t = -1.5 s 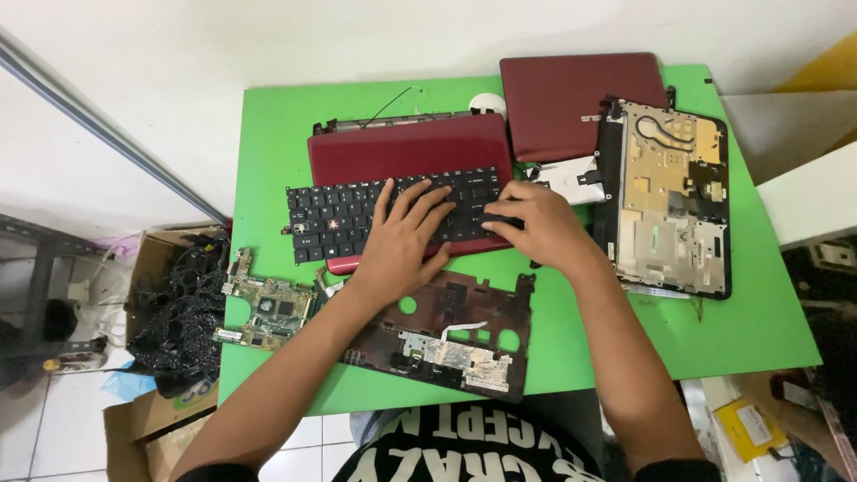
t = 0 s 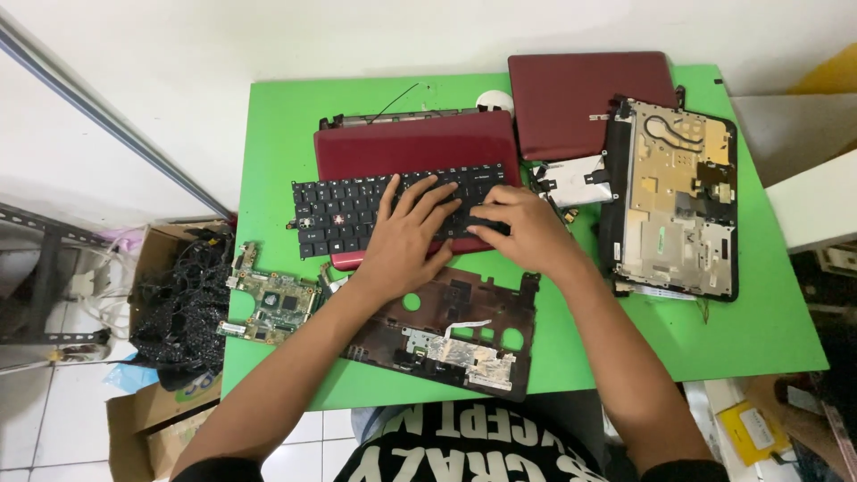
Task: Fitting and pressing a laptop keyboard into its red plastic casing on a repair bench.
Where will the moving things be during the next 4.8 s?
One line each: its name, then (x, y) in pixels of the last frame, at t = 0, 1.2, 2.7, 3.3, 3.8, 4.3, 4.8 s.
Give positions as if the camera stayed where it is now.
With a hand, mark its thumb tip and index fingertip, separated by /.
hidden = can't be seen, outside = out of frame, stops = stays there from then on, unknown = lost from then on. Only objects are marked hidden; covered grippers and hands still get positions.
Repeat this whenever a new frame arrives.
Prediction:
black laptop keyboard: (400, 210) (412, 200) (416, 197) (418, 199) stops
left hand: (449, 244)/(458, 205) (402, 203)/(411, 191) (427, 241)/(428, 212) (427, 234)/(430, 213) (422, 279)/(425, 189) (422, 265)/(426, 190) (426, 262)/(426, 191)
right hand: (476, 227)/(468, 217) (483, 217)/(483, 207) (471, 224)/(467, 213) (472, 228)/(470, 216) (478, 218)/(476, 206) (464, 229)/(458, 218) (464, 234)/(457, 223)

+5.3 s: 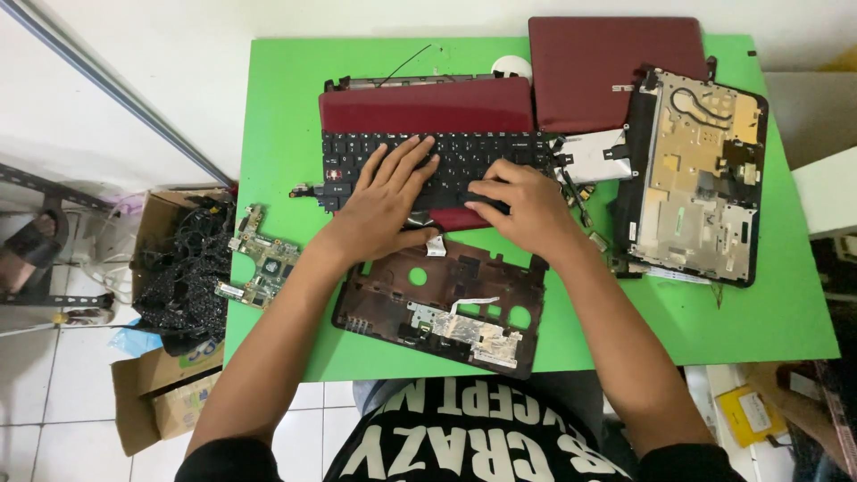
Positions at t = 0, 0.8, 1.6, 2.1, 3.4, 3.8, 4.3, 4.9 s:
small black wiping cloth: (491, 204) (496, 194) (479, 207) (494, 208) (501, 201) (481, 202) (475, 204) (498, 188)
right hand: (477, 201)/(468, 189) (478, 192)/(476, 179) (463, 205)/(458, 192) (478, 207)/(471, 196) (486, 203)/(481, 189) (463, 203)/(461, 190) (458, 203)/(456, 191) (477, 190)/(477, 178)

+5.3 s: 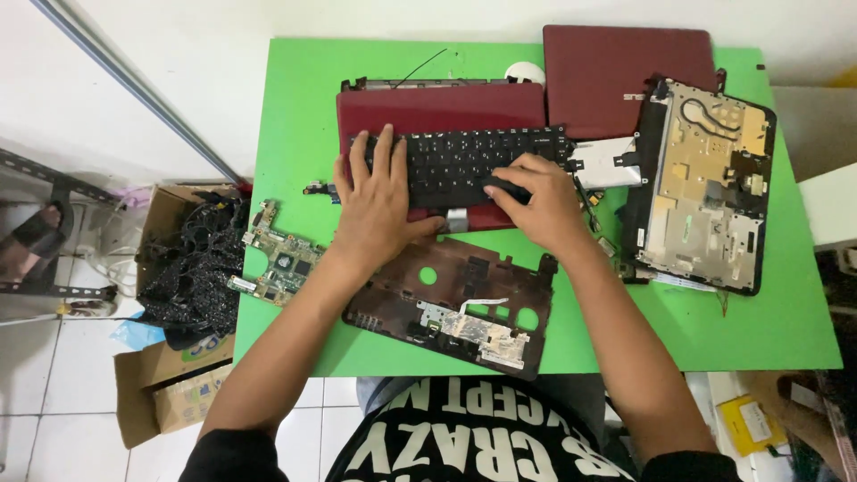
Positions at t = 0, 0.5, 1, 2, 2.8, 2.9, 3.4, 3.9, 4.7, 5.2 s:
small black wiping cloth: (510, 189) (510, 191) (460, 191) (428, 206) (478, 193) (476, 195) (494, 193) (454, 199) (464, 200) (442, 194)
left hand: (438, 228)/(402, 147) (401, 213)/(398, 149) (398, 210)/(397, 152) (392, 210)/(395, 151) (406, 216)/(397, 155) (412, 214)/(399, 154) (408, 215)/(394, 158) (410, 214)/(394, 156) (404, 215)/(391, 156) (391, 217)/(391, 162)
right hand: (491, 193)/(493, 179) (490, 189)/(489, 178) (444, 190)/(433, 178) (416, 207)/(410, 199) (460, 197)/(453, 176) (464, 202)/(459, 180) (481, 191)/(480, 179) (443, 191)/(438, 182) (450, 194)/(451, 188) (437, 191)/(432, 182)

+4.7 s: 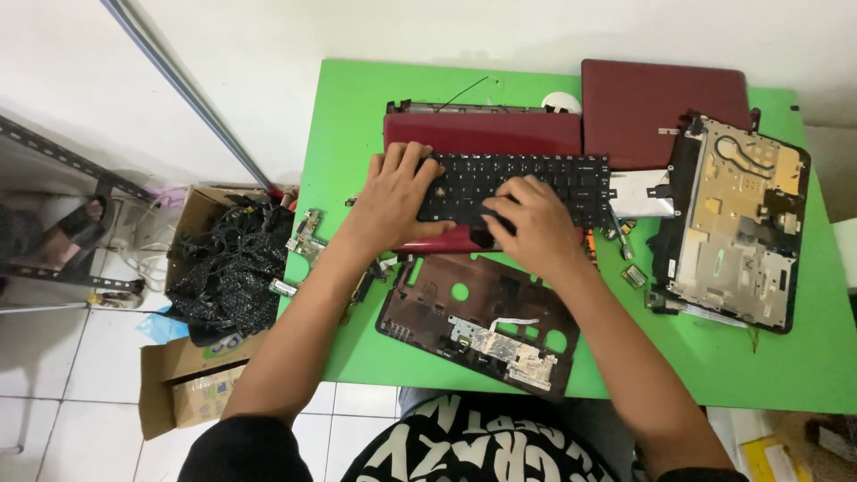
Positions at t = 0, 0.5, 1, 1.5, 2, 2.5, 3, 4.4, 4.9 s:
small black wiping cloth: (501, 221) (479, 214) (469, 217) (473, 206) (466, 212) (463, 219) hidden hidden (470, 219)
right hand: (487, 215)/(489, 209) (474, 211)/(470, 202) (460, 219)/(459, 209) (464, 203)/(462, 196) (458, 210)/(456, 202) (457, 223)/(454, 214) (462, 229)/(460, 221) (460, 220)/(457, 212) (458, 216)/(457, 205)

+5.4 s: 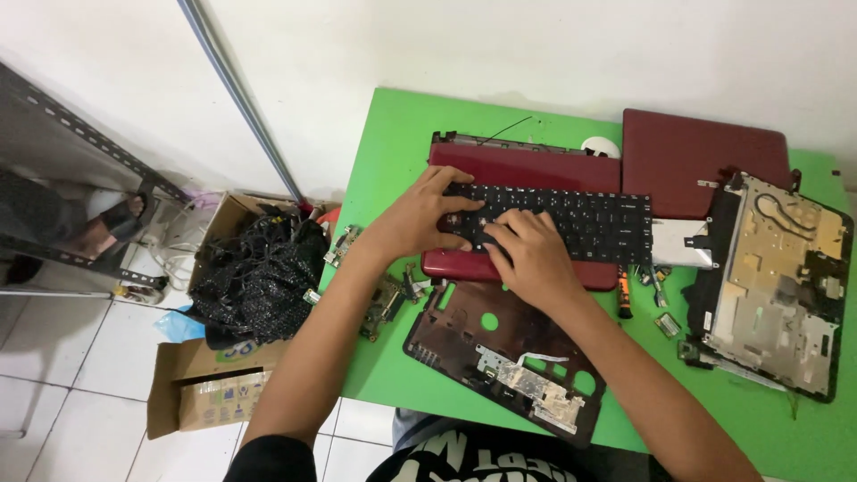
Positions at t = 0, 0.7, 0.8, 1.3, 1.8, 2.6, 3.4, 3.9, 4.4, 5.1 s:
small black wiping cloth: (499, 249) (486, 242) (480, 243) hidden hidden hidden (495, 257) (494, 255) (525, 244) (464, 229)
left hand: (465, 251)/(477, 208) (469, 223)/(479, 205) (469, 221)/(479, 203) (473, 223)/(481, 206) (469, 220)/(481, 206) (475, 221)/(484, 205) (476, 226)/(484, 205) (475, 225)/(483, 208) (473, 210)/(478, 189) (469, 209)/(473, 193)
right hand: (489, 243)/(485, 232) (476, 240)/(476, 231) (471, 239)/(470, 228) (475, 247)/(476, 241) (460, 237)/(456, 228) (444, 243)/(445, 242) (483, 254)/(488, 245) (483, 250)/(485, 241) (511, 237)/(514, 229) (459, 227)/(460, 216)

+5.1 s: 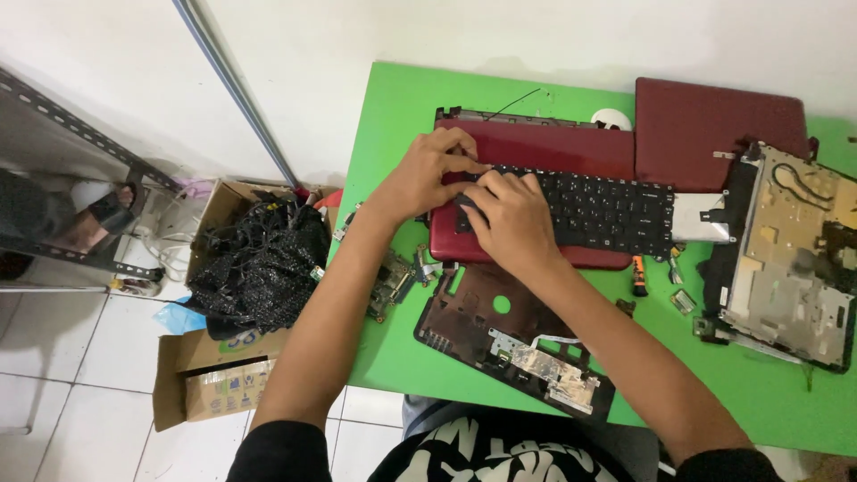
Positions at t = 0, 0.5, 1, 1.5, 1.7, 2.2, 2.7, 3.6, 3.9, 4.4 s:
black laptop keyboard: (564, 209) (572, 193) (576, 194) (574, 203) (575, 200) (577, 195) (582, 200) (575, 205) stops
small black wiping cloth: (474, 210) (478, 218) (483, 227) (560, 221) (567, 215) (529, 218) (546, 226) (544, 226) (567, 229) (566, 222)
left hand: (479, 188)/(483, 172) (478, 194)/(479, 178) (485, 196)/(483, 179) (493, 230)/(492, 182) (486, 245)/(504, 182) (490, 240)/(507, 183) stops
right hand: (468, 208)/(469, 196) (472, 217)/(469, 206) (476, 225)/(477, 212) (546, 213)/(549, 199) (553, 207)/(555, 200) (518, 210)/(521, 201) (538, 221)/(535, 211) (533, 223)/(525, 212) (556, 223)/(552, 214) (559, 217)/(552, 208)

